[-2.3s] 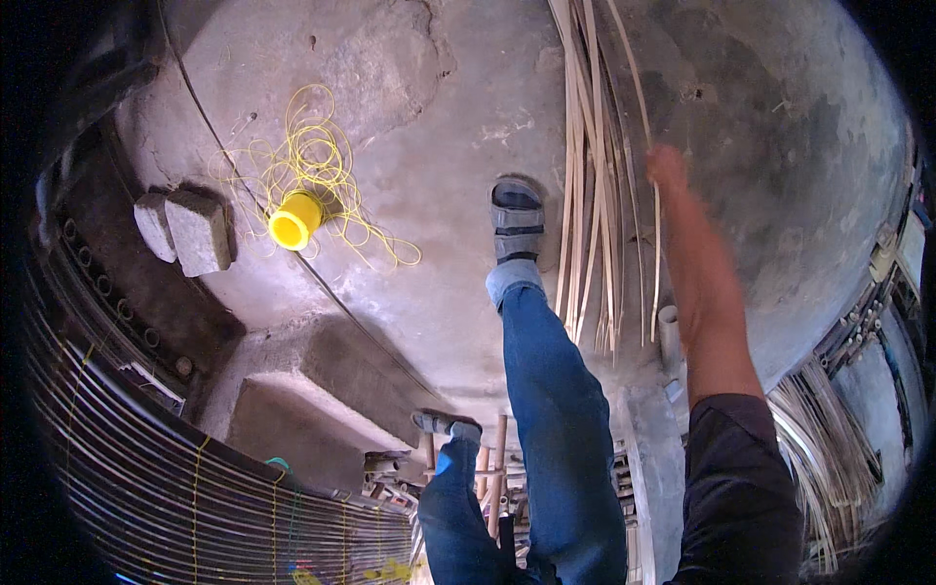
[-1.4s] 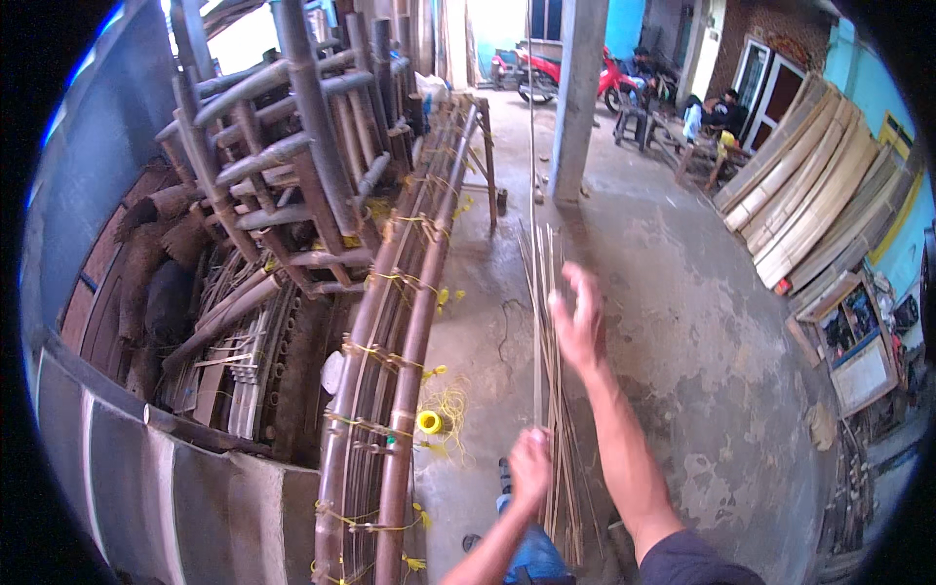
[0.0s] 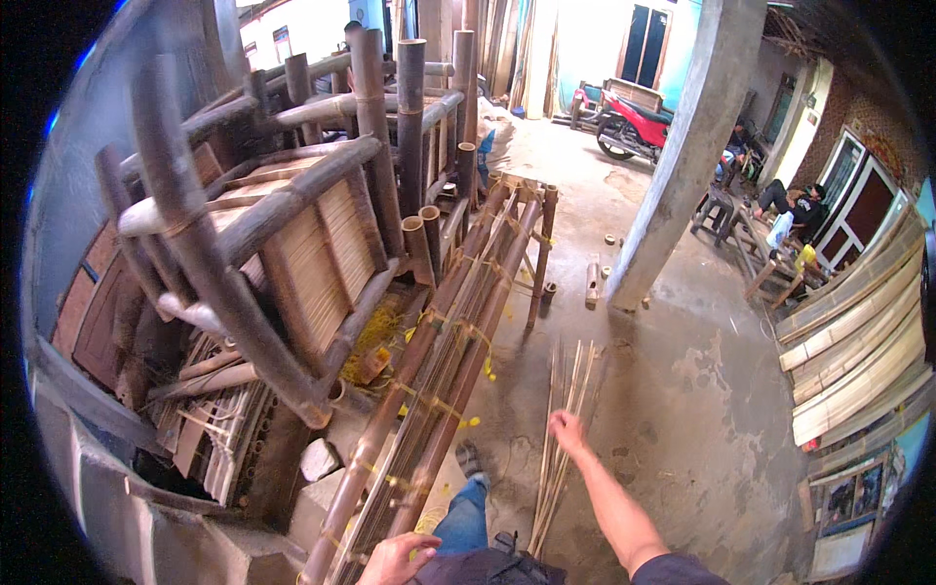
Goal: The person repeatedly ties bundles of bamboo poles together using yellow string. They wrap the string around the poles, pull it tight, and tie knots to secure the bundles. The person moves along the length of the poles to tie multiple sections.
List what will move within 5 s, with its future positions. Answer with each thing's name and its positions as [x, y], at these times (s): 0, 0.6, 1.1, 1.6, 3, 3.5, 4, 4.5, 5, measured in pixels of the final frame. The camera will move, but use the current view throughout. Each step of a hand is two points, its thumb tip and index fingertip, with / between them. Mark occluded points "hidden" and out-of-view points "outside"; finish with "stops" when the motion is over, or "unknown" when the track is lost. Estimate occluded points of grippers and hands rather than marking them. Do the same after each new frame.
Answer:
long thin bamboo strip: hidden [472, 339] [422, 397] [429, 388] [455, 432] stops
yellow string bundle: hidden hidden [543, 227] [543, 227] [543, 227] [543, 227] [437, 193] [473, 183] hidden
left hand: [435, 550]/[436, 536] [488, 239]/[483, 240] [479, 245]/[481, 263] [482, 245]/[477, 247] [465, 207]/[470, 215] [463, 205]/[459, 212] [511, 204]/[508, 211] [492, 176]/[498, 183] [427, 231]/[424, 242]
right hand: [550, 423]/[547, 425] [520, 284]/[517, 286] [497, 199]/[493, 202] [537, 237]/[528, 243] [534, 282]/[539, 285] [559, 231]/[556, 231] [472, 176]/[463, 176] [537, 232]/[533, 236] [575, 246]/[554, 246]

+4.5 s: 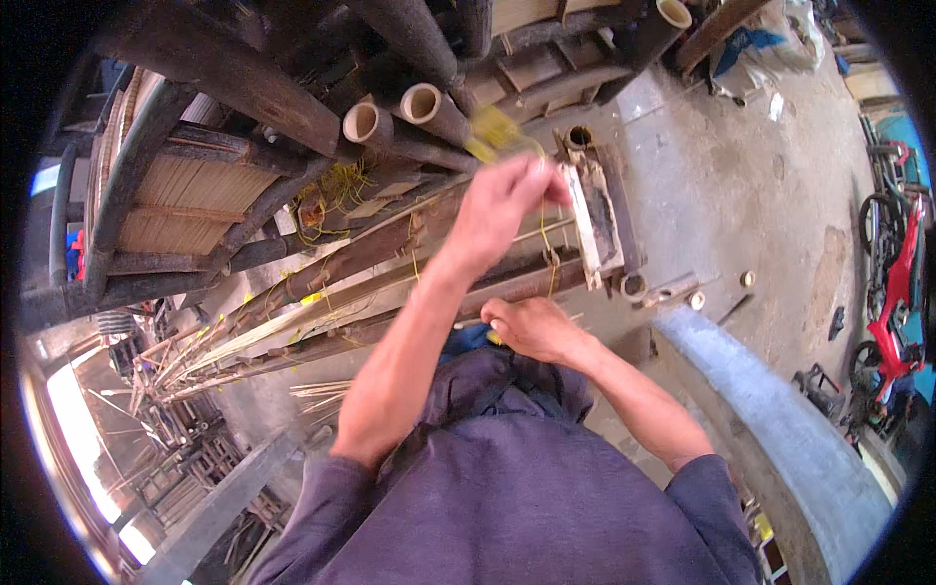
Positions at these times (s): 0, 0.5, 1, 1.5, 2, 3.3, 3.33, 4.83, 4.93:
yellow string bundle: [494, 336] [514, 325] hidden hidden hidden hidden hidden hidden hidden
yellow string bundle: hidden hidden [239, 355] [338, 244] [314, 205] [302, 250] [302, 250] hidden hidden
yellow string bundle: hidden hidden hidden [430, 449] [439, 347] [439, 347] [439, 347] hidden hidden
yellow string bundle: hidden hidden hidden hidden hidden [264, 270] [266, 243] hidden hidden
yellow string bundle: hidden hidden [276, 287] [276, 287] [276, 287] [293, 407] [300, 404] [189, 411] [189, 411]
yellow string bundle: hidden hidden hidden hidden hidden hidden hidden [207, 312] [243, 390]
left hand: [538, 162]/[550, 180] [381, 150]/[383, 152] [344, 316]/[344, 308] [341, 313]/[345, 310] [340, 223]/[345, 233] [265, 297]/[279, 300] [271, 280]/[284, 284] [261, 347]/[264, 344] [259, 351]/[263, 349]
right hand: [506, 322]/[501, 314] [484, 414]/[475, 378] [238, 343]/[238, 333] [333, 372]/[347, 371] [357, 324]/[343, 313] [301, 390]/[296, 384] [309, 391]/[303, 384] [228, 342]/[232, 334] [256, 387]/[257, 382]

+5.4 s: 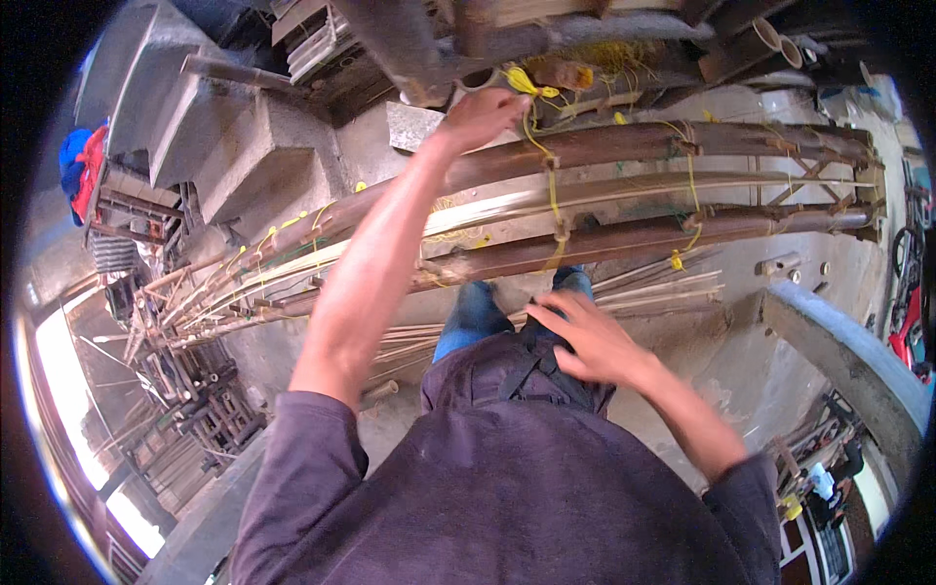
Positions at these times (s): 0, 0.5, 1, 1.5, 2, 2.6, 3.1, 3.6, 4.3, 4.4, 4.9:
yellow string bundle: hidden [439, 489] [333, 237] [309, 128] [280, 113] hidden hidden hidden hidden hidden hidden
yellow string bundle: hidden [405, 170] [382, 51] [410, 327] hidden hidden hidden hidden hidden hidden hidden
left hand: [519, 102]/[510, 112] [424, 237]/[430, 222] [437, 229]/[436, 223] [429, 129]/[424, 146] [297, 124]/[309, 113] [386, 205]/[398, 190] [401, 159]/[397, 141] [269, 216]/[276, 207] [267, 246]/[273, 239] [264, 245]/[271, 238] [321, 270]/[327, 262]
right hand: [558, 355]/[531, 313] [378, 308]/[381, 301] [393, 184]/[408, 199] [421, 314]/[423, 304] [525, 182]/[528, 177] [554, 195]/[576, 198] [520, 187]/[537, 178] [460, 261]/[472, 269] [465, 241]/[482, 247] [387, 334]/[392, 337] [225, 311]/[227, 300]

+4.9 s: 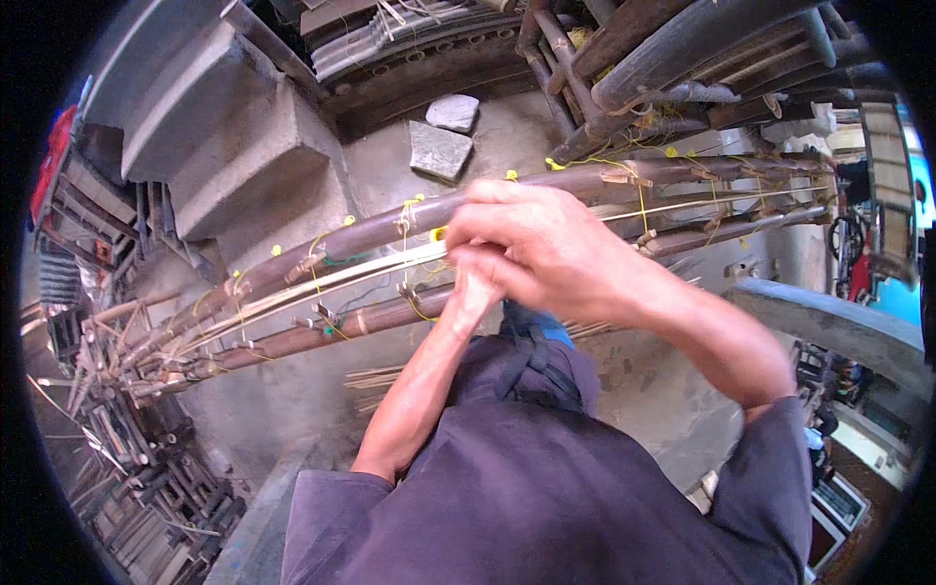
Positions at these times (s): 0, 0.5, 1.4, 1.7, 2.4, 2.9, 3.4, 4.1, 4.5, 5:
yellow string bundle: hidden [427, 184] [496, 138] [447, 190] [447, 190] [447, 190] hidden hidden hidden hidden
yellow string bundle: hidden [506, 178] [501, 324] hidden hidden hidden hidden hidden hidden hidden
yellow string bundle: hidden hidden [449, 323] [403, 361] [335, 203] [398, 153] [422, 195] [422, 195] [422, 195] hidden
yellow string bundle: hidden hidden hidden [408, 205] [398, 373] [426, 326] hidden hidden hidden hidden
yellow string bundle: hidden hidden hidden hidden hidden hidden [365, 454] [384, 270] [392, 225] [234, 195]
yellow string bundle: hidden hidden hidden hidden hidden hidden [310, 237] [329, 386] [338, 359] [338, 359]
left hand: [527, 249]/[529, 242] [525, 238]/[517, 240] [466, 149]/[457, 151] [397, 216]/[399, 204] [403, 266]/[402, 262] [388, 171]/[383, 178] [325, 295]/[333, 284] [314, 282]/[326, 287] [321, 174]/[325, 186] [236, 228]/[250, 209]
right hand: [491, 270]/[487, 254] [484, 165]/[491, 142] [506, 380]/[485, 331] [425, 339]/[425, 339] [386, 334]/[378, 324] [486, 300]/[482, 292] [290, 342]/[292, 331] [323, 368]/[324, 366] [351, 307]/[339, 296] [308, 378]/[314, 372]

